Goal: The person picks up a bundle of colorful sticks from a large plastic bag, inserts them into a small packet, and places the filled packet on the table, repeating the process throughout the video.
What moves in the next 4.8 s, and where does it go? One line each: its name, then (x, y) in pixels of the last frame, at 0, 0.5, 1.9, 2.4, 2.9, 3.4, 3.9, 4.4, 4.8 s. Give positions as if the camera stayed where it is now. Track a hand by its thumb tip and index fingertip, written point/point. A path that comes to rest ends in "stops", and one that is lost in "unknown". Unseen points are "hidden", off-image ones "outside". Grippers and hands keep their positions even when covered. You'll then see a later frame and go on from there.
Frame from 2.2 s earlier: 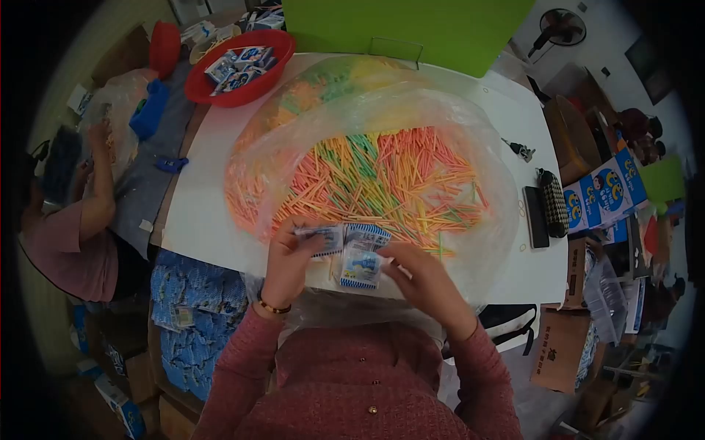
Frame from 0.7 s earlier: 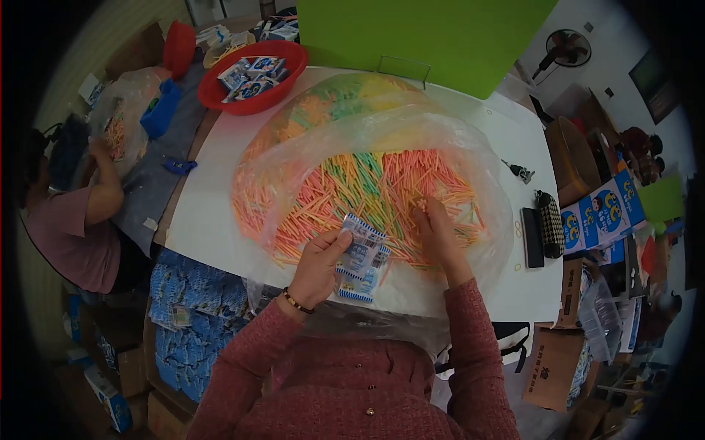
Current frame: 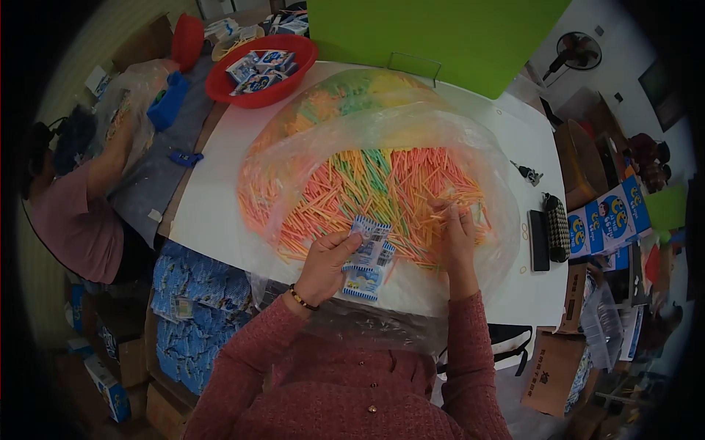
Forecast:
small blue and white packet: (367, 240) (373, 239) (387, 197) (362, 209) (358, 212) (371, 214) (377, 221) (374, 207) (388, 207)
bundle of colorful sticks: (452, 207) (438, 211) (394, 194) (359, 213) (356, 216) hidden hidden hidden hidden
bundle of colorful sticks: hidden hidden hidden hidden (424, 200) (436, 200) (406, 204) (390, 199) (388, 209)
left hand: (357, 238)/(368, 234) (363, 244)/(371, 238) (393, 206)/(393, 175) (356, 190)/(364, 185) (359, 215)/(363, 194) (370, 226)/(375, 212) (377, 233)/(380, 220) (377, 218)/(385, 201) (386, 220)/(391, 191)
right hand: (450, 206)/(442, 203) (448, 206)/(432, 206) (416, 189)/(419, 181) (401, 218)/(419, 211) (420, 206)/(422, 205) (431, 201)/(423, 198) (410, 197)/(403, 199) (399, 211)/(400, 187) (410, 207)/(414, 201)

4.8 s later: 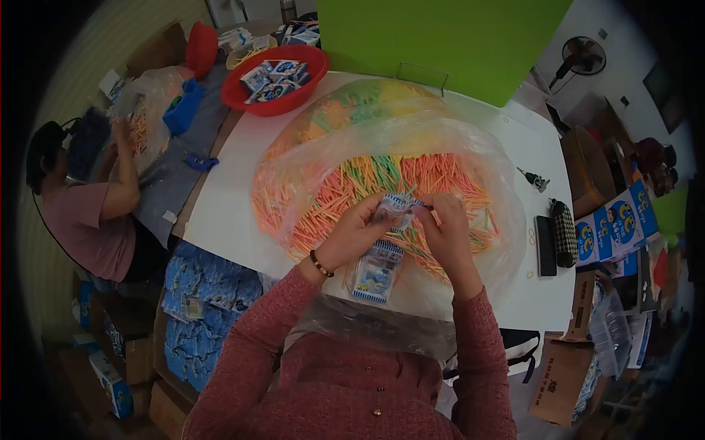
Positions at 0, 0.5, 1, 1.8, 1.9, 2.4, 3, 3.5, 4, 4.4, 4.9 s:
small blue and white packet: (397, 210) (371, 224) (239, 231) stops
small blue and white packet: hidden hidden (377, 268) (370, 260) (368, 259) (344, 245) (357, 228) (365, 230) (367, 231) (370, 234) (378, 241)
bundle of colorful sticks: (397, 212) (372, 226) (310, 232) (238, 239) stops
bundle of colorful sticks: hidden hidden hidden (471, 232) (477, 231) (489, 215) (472, 214) (461, 209) (451, 204) (453, 216) (406, 225)
left hand: (394, 223)/(399, 196) (374, 236)/(377, 215) (242, 231)/(228, 209) (365, 265)/(350, 259) (362, 261)/(349, 256) (347, 239)/(351, 227) (350, 227)/(362, 221) (358, 230)/(369, 224) (357, 222)/(371, 223) (364, 233)/(372, 234) (378, 247)/(386, 239)
right hand: (417, 211)/(421, 205) (414, 220)/(412, 210) (492, 245)/(488, 239) (470, 244)/(470, 233) (472, 241)/(472, 232) (487, 216)/(483, 212) (476, 205)/(472, 201) (432, 215)/(432, 208) (445, 209)/(441, 204) (453, 217)/(446, 212) (414, 222)/(404, 218)

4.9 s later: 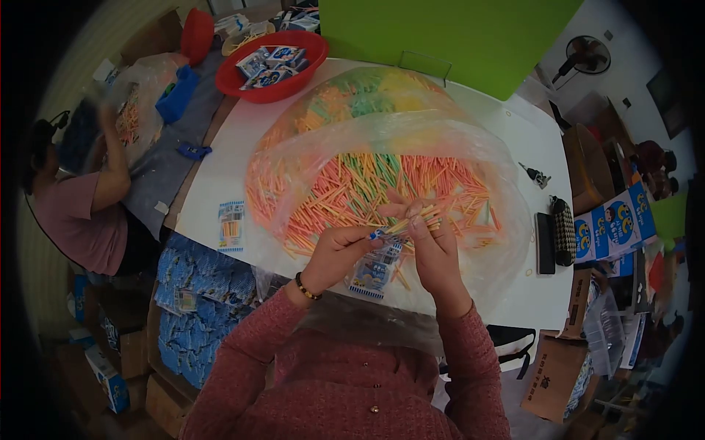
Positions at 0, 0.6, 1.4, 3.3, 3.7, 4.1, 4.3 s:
small blue and white packet: (378, 236) (399, 206) (236, 227) stops
small blue and white packet: hidden hidden hidden (361, 219) (359, 203) (371, 208) (379, 221)
bundle of colorful sticks: (410, 222) (403, 205) (241, 229) stops
left hand: (377, 242)/(385, 234) (388, 217)/(399, 194) (231, 200)/(217, 180) (351, 211)/(355, 204) (353, 199)/(350, 179) (352, 203)/(367, 198) (363, 210)/(378, 208)
right hand: (417, 218)/(407, 214) (422, 212)/(427, 197) (478, 232)/(479, 225) (441, 218)/(442, 204) (446, 177)/(445, 173) (435, 210)/(434, 210) (443, 203)/(435, 202)

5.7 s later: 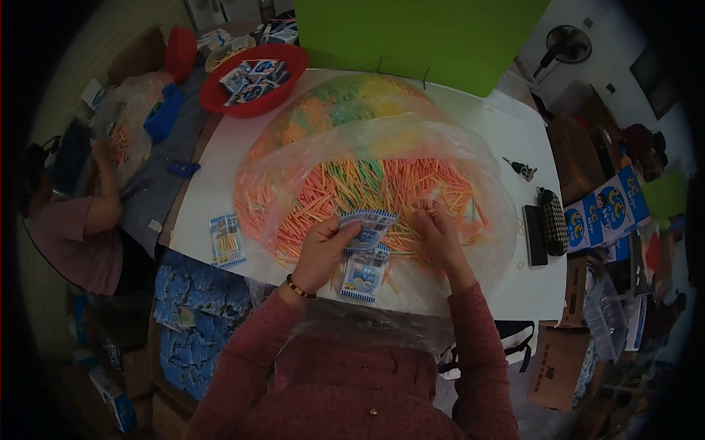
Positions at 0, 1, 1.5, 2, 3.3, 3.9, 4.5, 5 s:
small blue and white packet: (365, 229) (370, 222) (356, 204) (365, 210) (378, 234) (365, 226) (220, 237) (230, 239)
bundle of colorful sticks: (424, 207) (449, 208) (442, 200) (417, 222) (383, 238) hidden hidden (233, 239)
left hand: (356, 227)/(363, 224) (365, 226)/(351, 212) (353, 191)/(352, 183) (359, 213)/(371, 215) (379, 239)/(385, 216) (377, 237)/(376, 201) (222, 233)/(217, 222) (355, 244)/(338, 221)
right hand: (421, 211)/(419, 209) (446, 200)/(438, 198) (435, 204)/(427, 205) (420, 213)/(410, 213) (388, 210)/(376, 206) (391, 219)/(390, 212) (496, 208)/(489, 210) (453, 227)/(467, 230)

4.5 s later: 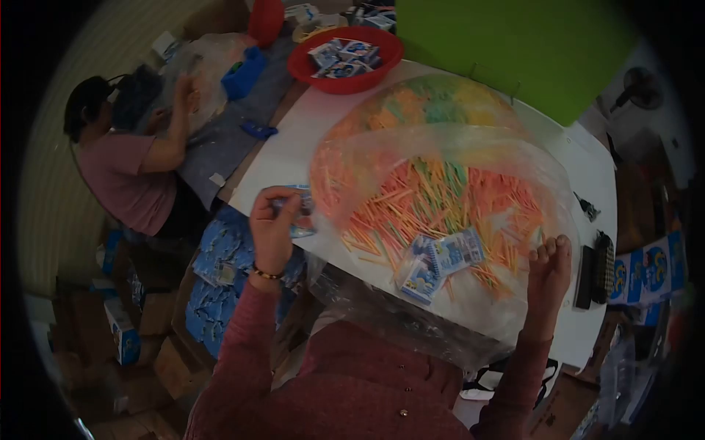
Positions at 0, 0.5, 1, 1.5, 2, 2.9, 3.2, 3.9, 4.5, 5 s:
small blue and white packet: (458, 251) (458, 251) (467, 230) (450, 210) (441, 208) (449, 227) (458, 231) (454, 238) (451, 238) (452, 232)
bundle of colorful sticks: hidden hidden hidden (504, 225) (519, 219) (525, 224) (514, 225) (481, 227) (487, 225) (472, 214)
left hand: (297, 201)/(294, 190) (432, 245)/(422, 218) (457, 235)/(450, 226) (443, 210)/(449, 198) (430, 200)/(441, 204) (438, 219)/(446, 221) (446, 234)/(451, 229) (448, 241)/(457, 238) (447, 239)/(454, 234) (455, 237)/(463, 228)
right hand: (566, 242)/(560, 243) (521, 250)/(532, 256) (477, 246)/(497, 235) (496, 228)/(497, 225) (511, 218)/(508, 223) (522, 222)/(513, 214) (522, 220)/(511, 213) (487, 222)/(476, 223) (487, 222)/(474, 222) (469, 222)/(465, 198)

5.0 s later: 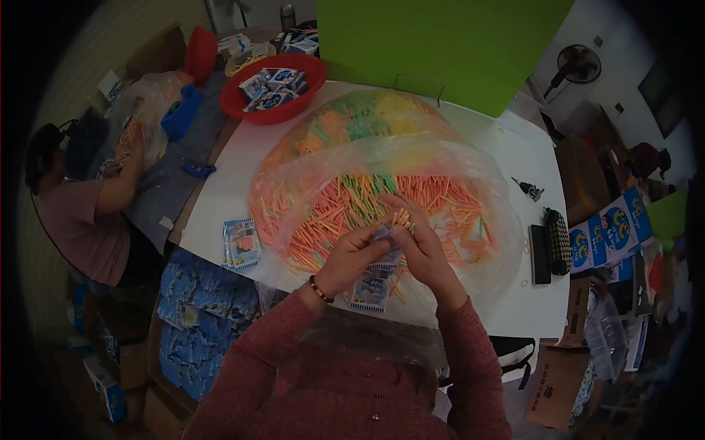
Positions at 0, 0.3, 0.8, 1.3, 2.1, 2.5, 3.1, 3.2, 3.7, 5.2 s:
small blue and white packet: (383, 240) (385, 220) (383, 221) (377, 247) (242, 235) stops
small blue and white packet: (373, 284) (373, 284) (373, 284) (373, 284) (373, 284) (371, 278) (357, 273) (359, 274) (347, 248) (395, 231)
bundle of colorful sticks: (400, 220) (400, 211) (386, 221) (330, 226) (240, 236) stops
bundle of colorful sticks: hidden hidden hidden hidden hidden (468, 211) (478, 215) (479, 213) (457, 230) (400, 232)
left hand: (388, 244)/(395, 234) (392, 229)/(396, 215) (391, 230)/(392, 201) (374, 254)/(376, 224) (367, 281)/(348, 276) (374, 283)/(352, 266) (353, 268)/(353, 258) (353, 267)/(356, 256) (347, 240)/(349, 230) (384, 242)/(392, 222)
right hand: (396, 228)/(389, 206) (407, 221)/(406, 202) (402, 225)/(400, 209) (399, 245)/(401, 236) (441, 262)/(441, 259) (471, 216)/(470, 202) (468, 217)/(466, 215) (464, 215)/(460, 213) (464, 215)/(460, 216) (412, 236)/(418, 228)

